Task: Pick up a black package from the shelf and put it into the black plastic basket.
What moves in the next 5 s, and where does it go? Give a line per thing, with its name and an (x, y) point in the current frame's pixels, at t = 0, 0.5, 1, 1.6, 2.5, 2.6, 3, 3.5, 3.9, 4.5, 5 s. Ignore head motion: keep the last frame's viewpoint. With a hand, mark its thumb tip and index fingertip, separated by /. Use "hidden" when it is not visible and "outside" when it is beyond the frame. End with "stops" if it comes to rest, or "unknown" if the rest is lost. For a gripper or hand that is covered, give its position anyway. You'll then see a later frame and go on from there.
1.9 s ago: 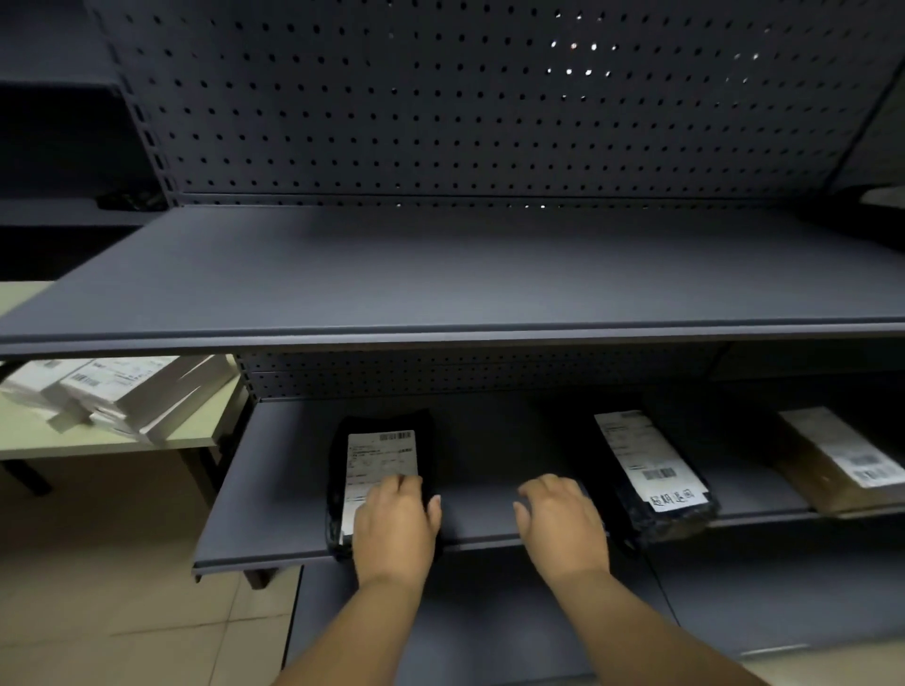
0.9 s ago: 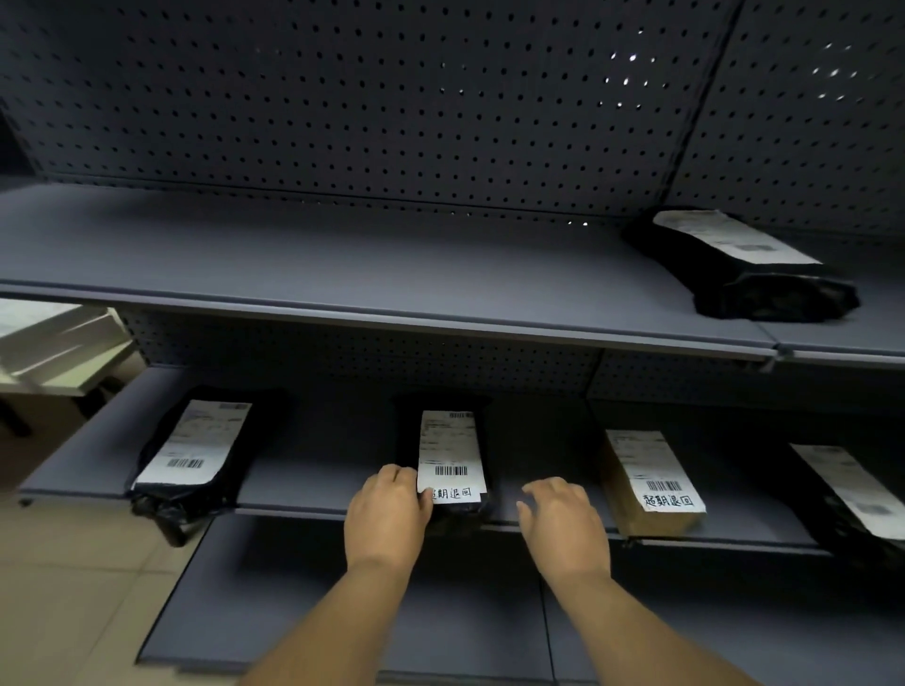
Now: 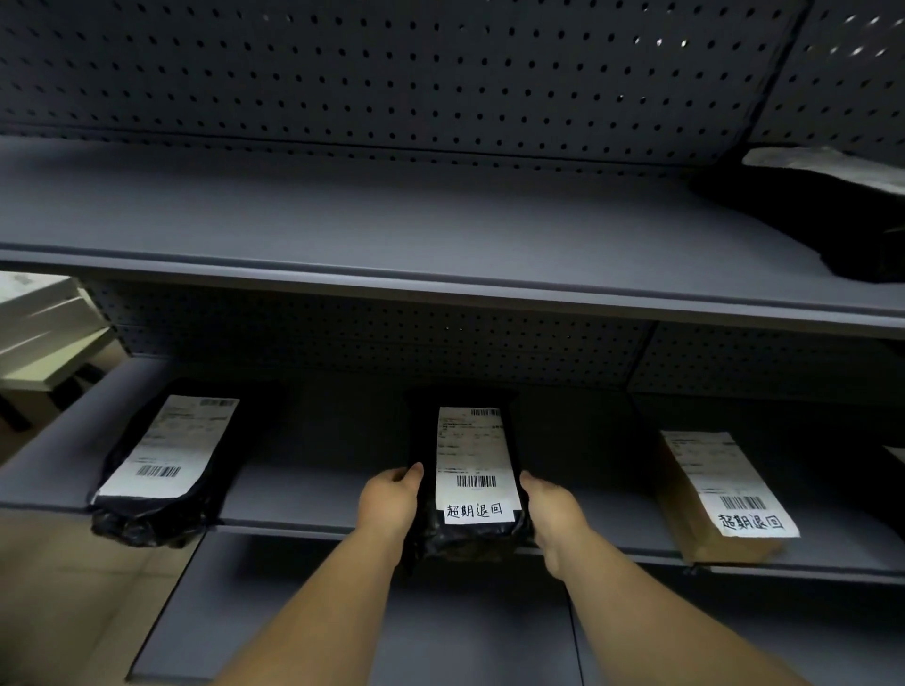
black package with handwritten label: (471, 470) (467, 473) (477, 479) (507, 530) (603, 552) (641, 556) (894, 655) outside hidden hidden hidden
left hand: (417, 460)/(414, 467) (419, 469)/(411, 464) (421, 482)/(416, 466) (438, 543)/(430, 515) (522, 556)/(518, 522) (557, 554)/(552, 521) (738, 524)/(725, 490) outside unknown
right hand: (519, 476)/(505, 493) (503, 476)/(485, 492) (513, 492)/(499, 492) (549, 538)/(531, 541) (646, 566)/(618, 568) (684, 575)/(652, 576) outside outside unknown

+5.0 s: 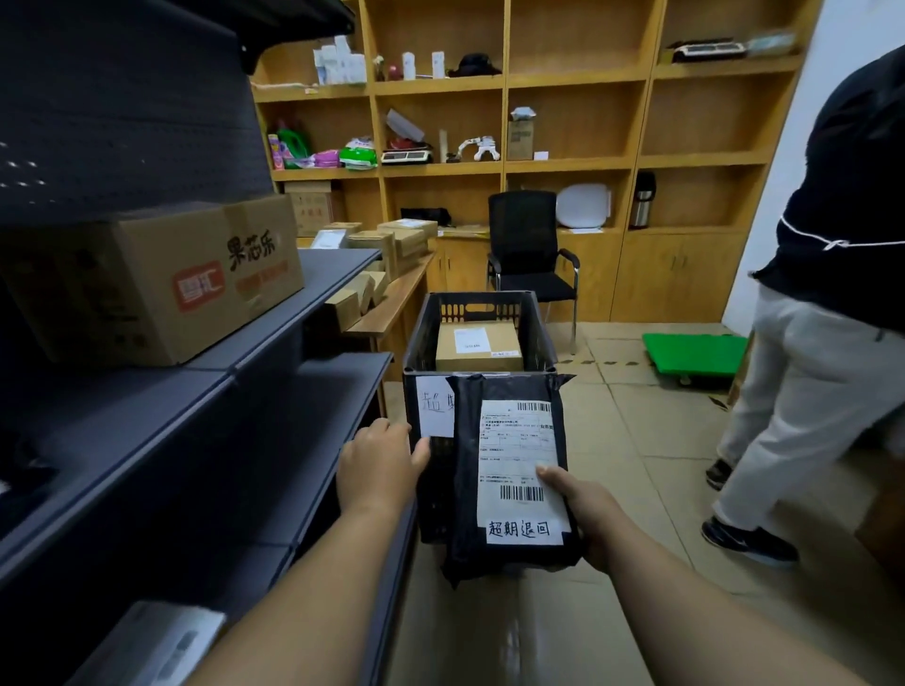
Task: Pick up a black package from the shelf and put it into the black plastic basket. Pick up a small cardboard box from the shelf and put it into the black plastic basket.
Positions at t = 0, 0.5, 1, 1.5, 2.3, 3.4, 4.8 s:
black package with handwritten label: (512, 474) (496, 372) (504, 300) (496, 300) (475, 308) (475, 303) (479, 310)
left hand: (422, 431)/(406, 429) (428, 359)/(414, 362) (453, 294)/(442, 299) (459, 301)/(452, 307) (457, 322)/(454, 326) (453, 313)/(448, 319) (350, 414)/(336, 425)
right hand: (531, 471)/(527, 489) (513, 379)/(512, 396) (514, 307)/(513, 323) (506, 309)/(506, 324) (485, 322)/(485, 332) (492, 315)/(494, 326) (411, 386)/(416, 394)

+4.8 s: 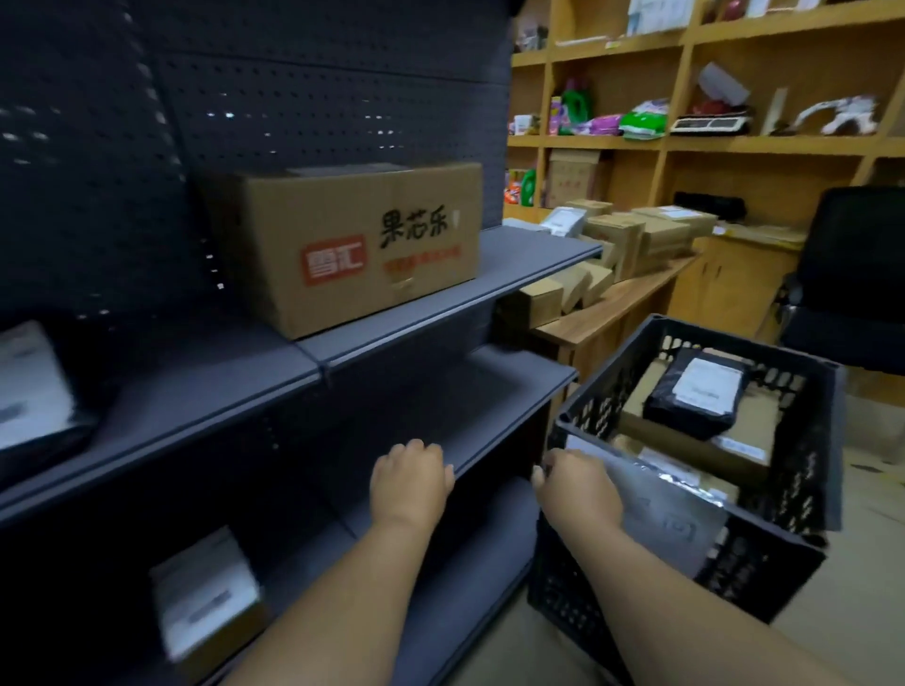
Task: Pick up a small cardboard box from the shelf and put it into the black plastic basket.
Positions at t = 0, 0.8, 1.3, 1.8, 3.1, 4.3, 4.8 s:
left hand: (447, 456)/(430, 459) outside unknown
right hand: (540, 456)/(547, 466) outside outside unknown

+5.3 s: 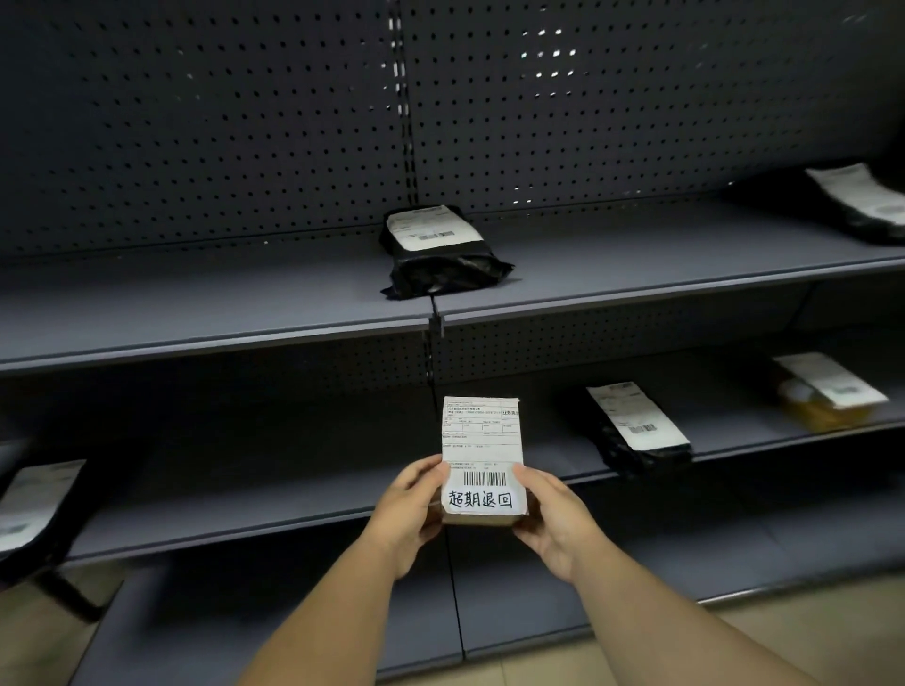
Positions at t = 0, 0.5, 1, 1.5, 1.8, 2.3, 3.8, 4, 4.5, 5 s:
small cardboard box with handwritten label: (482, 461) (712, 437) outside outside outside outside outside outside outside outside
left hand: (449, 465)/(451, 458) (634, 410)/(627, 414) outside outside outside outside outside outside outside outside
right hand: (510, 470)/(505, 468) (745, 454)/(733, 455) outside outside outside outside outside outside outside outside

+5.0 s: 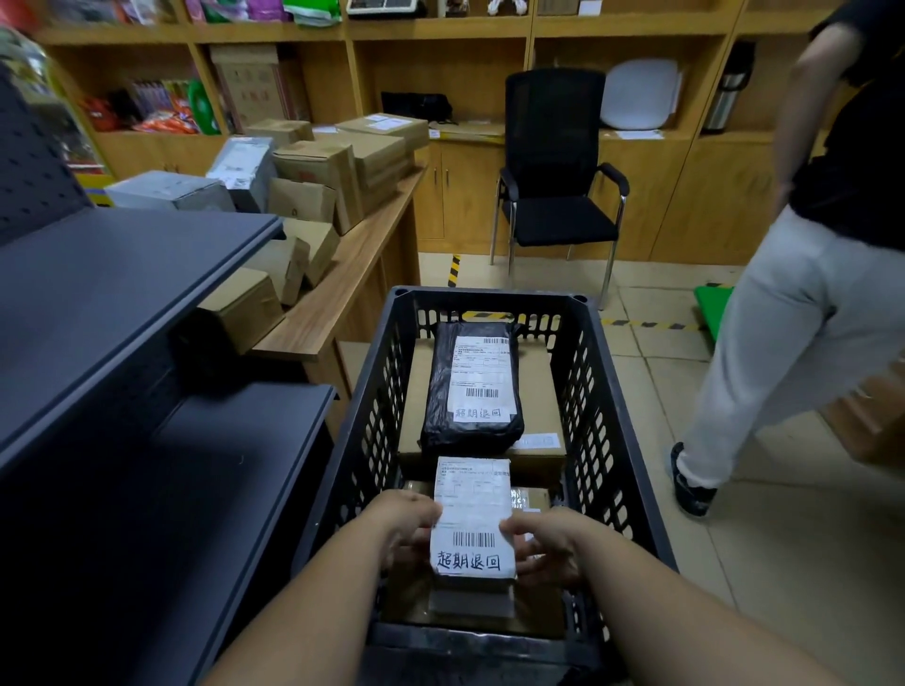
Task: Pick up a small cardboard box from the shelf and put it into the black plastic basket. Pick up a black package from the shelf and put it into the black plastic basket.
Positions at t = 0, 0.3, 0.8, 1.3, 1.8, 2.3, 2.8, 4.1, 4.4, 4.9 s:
small cardboard box with handwritten label: (474, 521) (457, 549) (457, 549) (457, 549) (457, 549) hidden hidden hidden hidden hidden
left hand: (438, 512)/(444, 513) (415, 459)/(408, 463) (308, 504)/(289, 504) outside unknown
right hand: (500, 537)/(497, 542) (511, 467)/(522, 498) (403, 500)/(421, 489) outside outside unknown

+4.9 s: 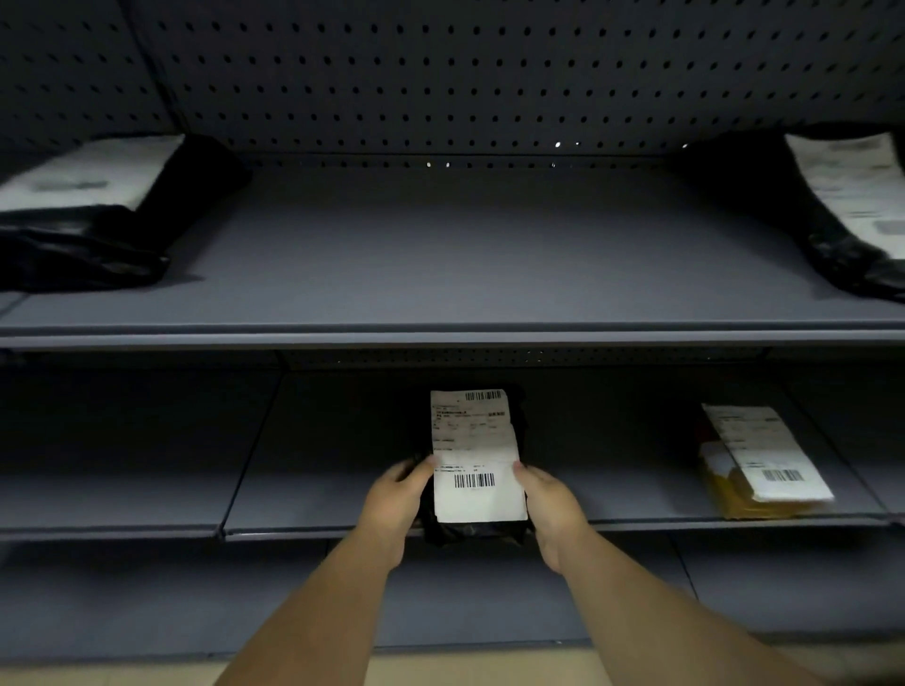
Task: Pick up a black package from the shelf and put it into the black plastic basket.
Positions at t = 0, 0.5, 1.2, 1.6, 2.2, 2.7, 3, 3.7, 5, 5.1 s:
small black package with printed label: (475, 461) (459, 489) (475, 486) (481, 462) (475, 468) (472, 468) (483, 466) stops
left hand: (437, 456)/(427, 459) (414, 507)/(405, 482) (429, 500)/(421, 476) (438, 465)/(438, 461) (439, 469)/(423, 466) (435, 468)/(423, 469) (430, 457)/(409, 447) (521, 496)/(498, 477) (819, 498)/(773, 484) (811, 499)/(766, 486)
right hand: (510, 465)/(502, 466) (495, 511)/(490, 491) (511, 510)/(512, 487) (515, 473)/(516, 463) (501, 473)/(503, 468) (503, 478)/(500, 473) (543, 464)/(548, 453) (604, 520)/(612, 481) outside/(901, 464) outside/(894, 465)

